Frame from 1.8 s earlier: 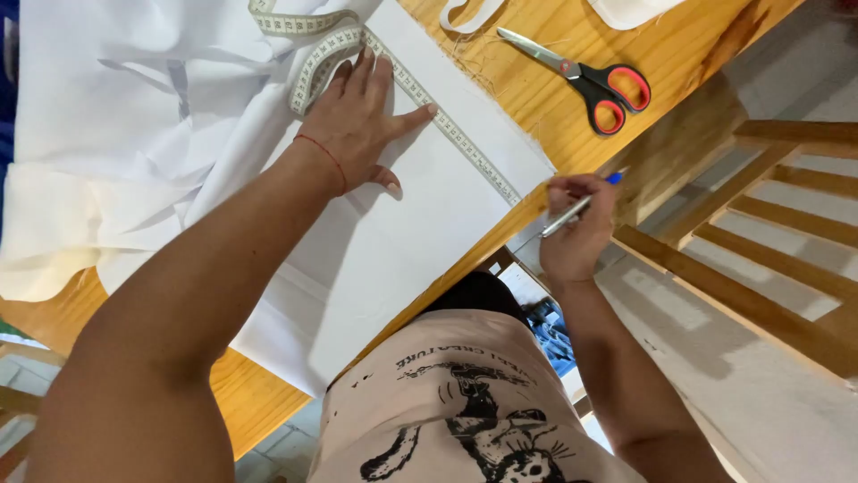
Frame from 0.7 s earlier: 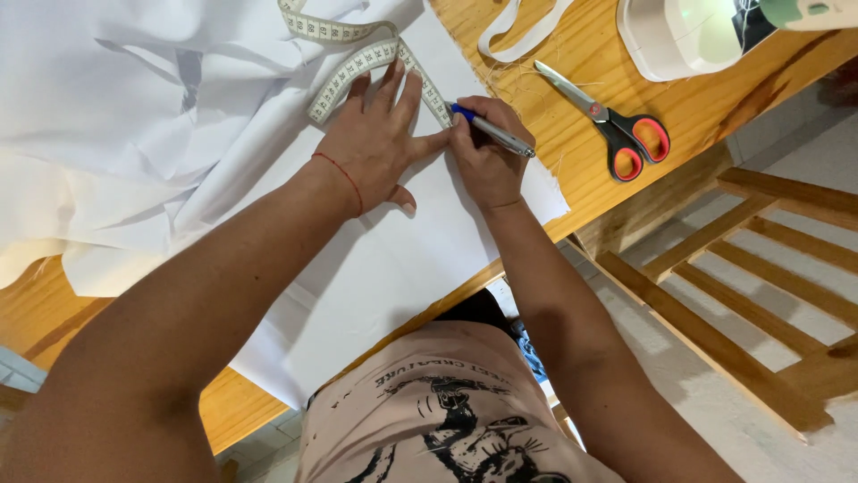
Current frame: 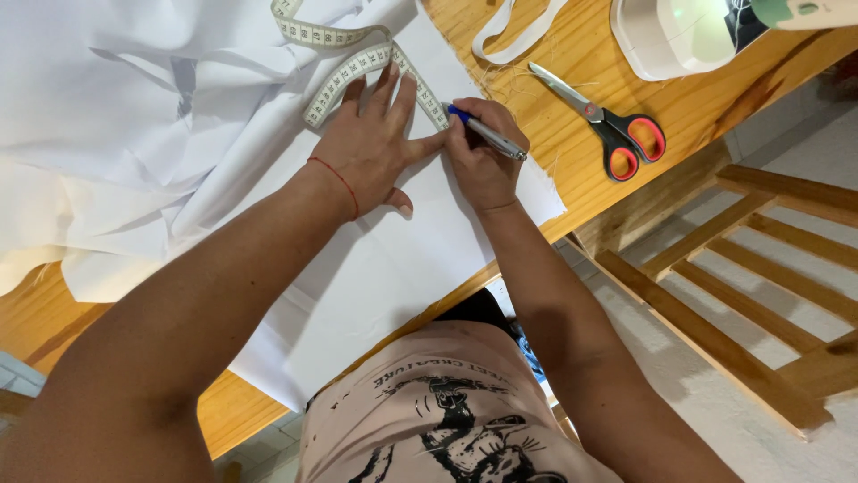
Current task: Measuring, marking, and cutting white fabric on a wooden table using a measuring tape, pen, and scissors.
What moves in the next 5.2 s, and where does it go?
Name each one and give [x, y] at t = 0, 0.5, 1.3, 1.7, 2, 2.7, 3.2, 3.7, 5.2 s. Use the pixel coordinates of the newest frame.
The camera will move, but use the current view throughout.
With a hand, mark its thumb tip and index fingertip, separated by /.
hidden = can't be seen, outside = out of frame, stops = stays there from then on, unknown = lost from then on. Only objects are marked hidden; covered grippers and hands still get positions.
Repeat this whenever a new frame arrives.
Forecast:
white measuring tape: [394, 51] [394, 50] [409, 73] [412, 84] [415, 111] [401, 126] [414, 141] [417, 143] [393, 114]
silver and blue pen: [484, 131] [494, 128] [540, 249] [544, 264] [544, 266] [530, 272] [528, 275] [515, 295] [496, 296]
left hand: [412, 209]/[454, 125] [411, 210]/[456, 127] [410, 220]/[451, 137] [387, 136]/[413, 85] [374, 73]/[387, 79] [340, 127]/[394, 114] [335, 131]/[388, 111] [324, 128]/[380, 102] [341, 137]/[381, 99]
right hand: [456, 115]/[456, 105] [463, 112]/[465, 101] [514, 239]/[538, 218] [515, 249]/[540, 230] [515, 251]/[538, 234] [505, 261]/[530, 240] [498, 262]/[528, 244] [505, 274]/[517, 267] [519, 295]/[502, 269]

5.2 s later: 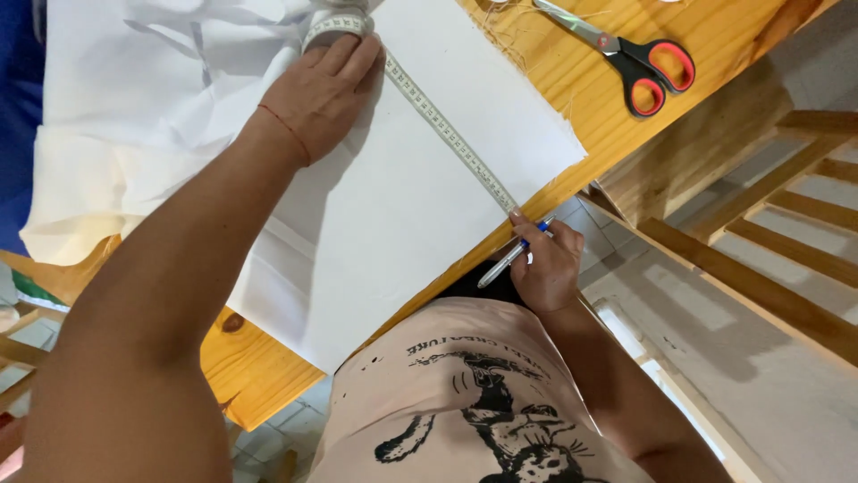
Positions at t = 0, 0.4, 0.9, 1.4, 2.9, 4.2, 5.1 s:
white measuring tape: [391, 67] [385, 61] [385, 60] [383, 60] [377, 53] [378, 57] [379, 65]
silver and blue pen: [513, 254] [512, 253] [512, 253] [514, 251] [453, 100] [495, 113] [505, 186]
left hand: [345, 97]/[379, 54] [350, 105]/[416, 86] [343, 135]/[422, 97] [344, 132]/[421, 97] [357, 133]/[420, 96] [351, 130]/[421, 97] [343, 139]/[414, 98]
right hand: [539, 253]/[517, 224] [540, 254]/[518, 228] [539, 254]/[520, 229] [530, 236]/[515, 228] [424, 90]/[424, 81] [484, 93]/[474, 68] [485, 189]/[489, 166]

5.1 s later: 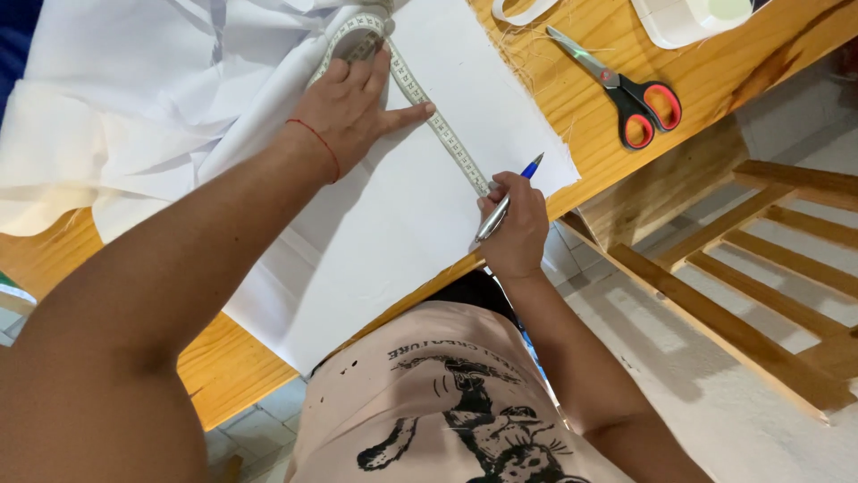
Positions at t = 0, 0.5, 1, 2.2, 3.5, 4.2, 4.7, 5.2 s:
white measuring tape: [399, 70] [400, 68] [407, 67] [362, 106] [354, 94] outside outside outside
silver and blue pen: [507, 201] [510, 198] [503, 199] [469, 248] [518, 187] outside outside outside
left hand: [353, 138]/[429, 106] [348, 141]/[431, 107] [357, 133]/[428, 105] [322, 142]/[357, 109] [340, 152]/[347, 152] [369, 205]/[354, 169] [343, 297]/[315, 281] [295, 286]/[230, 300]
right hand: [486, 202]/[494, 181] [487, 204]/[498, 183] [486, 201]/[489, 185] [447, 252]/[453, 237] [480, 201]/[495, 170] outside outside outside

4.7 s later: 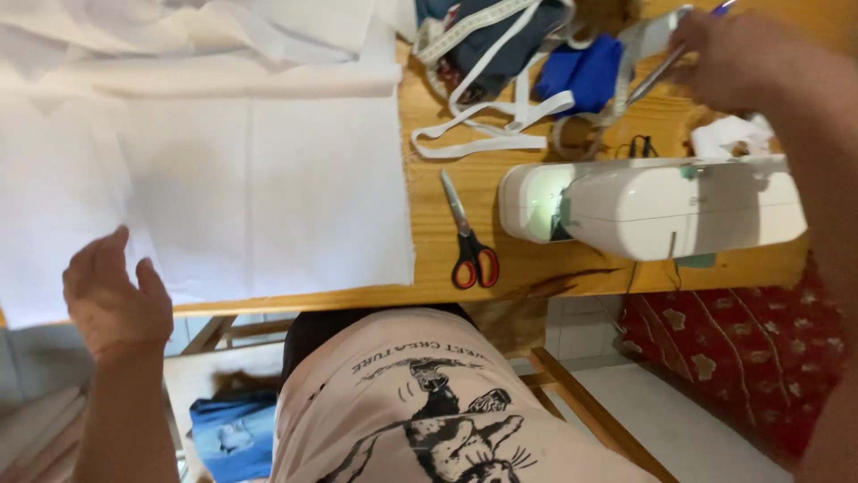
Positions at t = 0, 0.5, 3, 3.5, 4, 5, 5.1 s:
white measuring tape: [516, 16] [492, 14] stops
silver and blue pen: [677, 56] [463, 65] [452, 125] stops
black and red scissors: [466, 239] [466, 239] [466, 239] [466, 239] [457, 218] [320, 300] [312, 312]
white fabric: [201, 134] [201, 134] [174, 101] [207, 86] stops
left hand: [140, 263]/[120, 230] [94, 224]/outside outside unknown
right hand: [677, 73]/[678, 53] [484, 109]/[513, 134] [179, 345]/[153, 304] [226, 349]/[194, 313] [417, 241]/[421, 219] [294, 330]/[308, 333] [285, 321]/[295, 310]

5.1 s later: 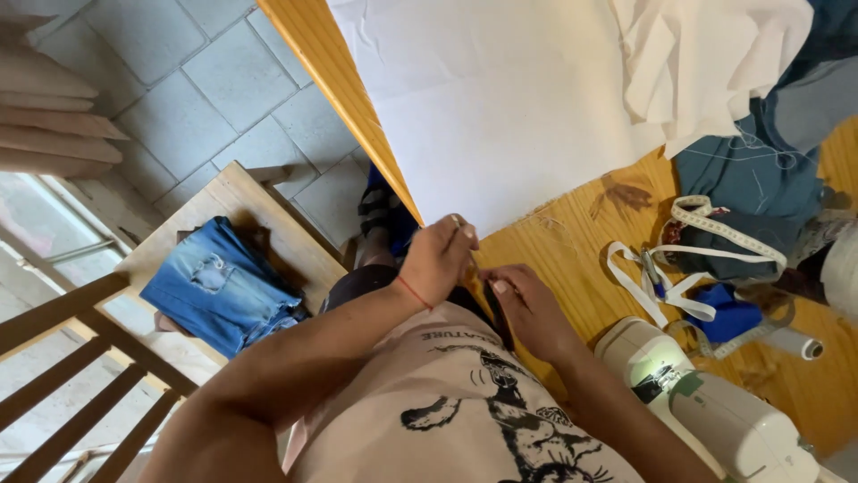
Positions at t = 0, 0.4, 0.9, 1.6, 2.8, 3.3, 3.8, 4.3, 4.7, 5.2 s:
black and red scissors: [485, 286] [493, 245] [591, 261] [588, 254] [573, 232] stops
left hand: [472, 229]/[478, 247] [469, 193]/[476, 219] [570, 253]/[558, 225] [543, 276]/[544, 221] [545, 263]/[548, 215] [544, 257]/[549, 211] [542, 253]/[549, 212] [541, 241]/[551, 211] [536, 236]/[551, 211] [535, 235]/[549, 211]
right hand: [495, 280]/[487, 275] [514, 292]/[507, 279] [591, 298]/[591, 291] [599, 290]/[592, 290] [576, 268]/[573, 270] [567, 264]/[568, 264] stops

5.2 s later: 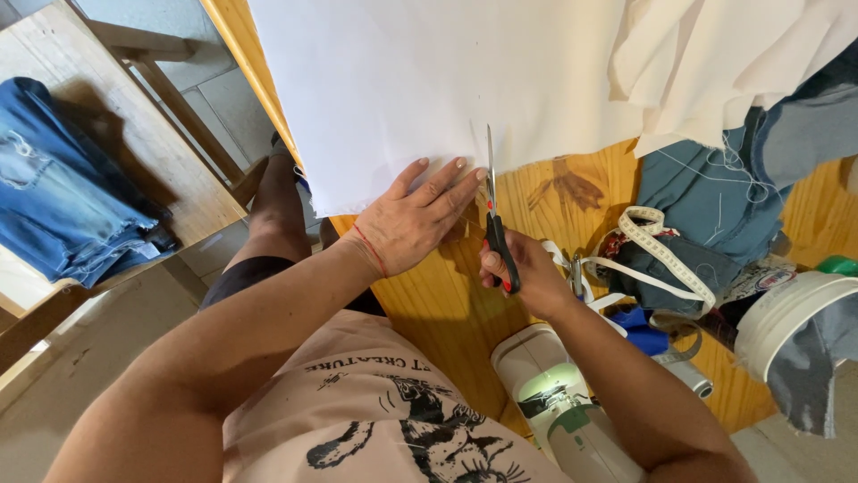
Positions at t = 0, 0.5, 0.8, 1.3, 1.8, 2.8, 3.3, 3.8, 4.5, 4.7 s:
left hand: [452, 212]/[476, 186] [452, 212]/[474, 188] [450, 212]/[474, 187] [448, 215]/[473, 189] [450, 215]/[476, 188] [452, 215]/[474, 187] [443, 233]/[473, 189] [450, 228]/[474, 188] stops

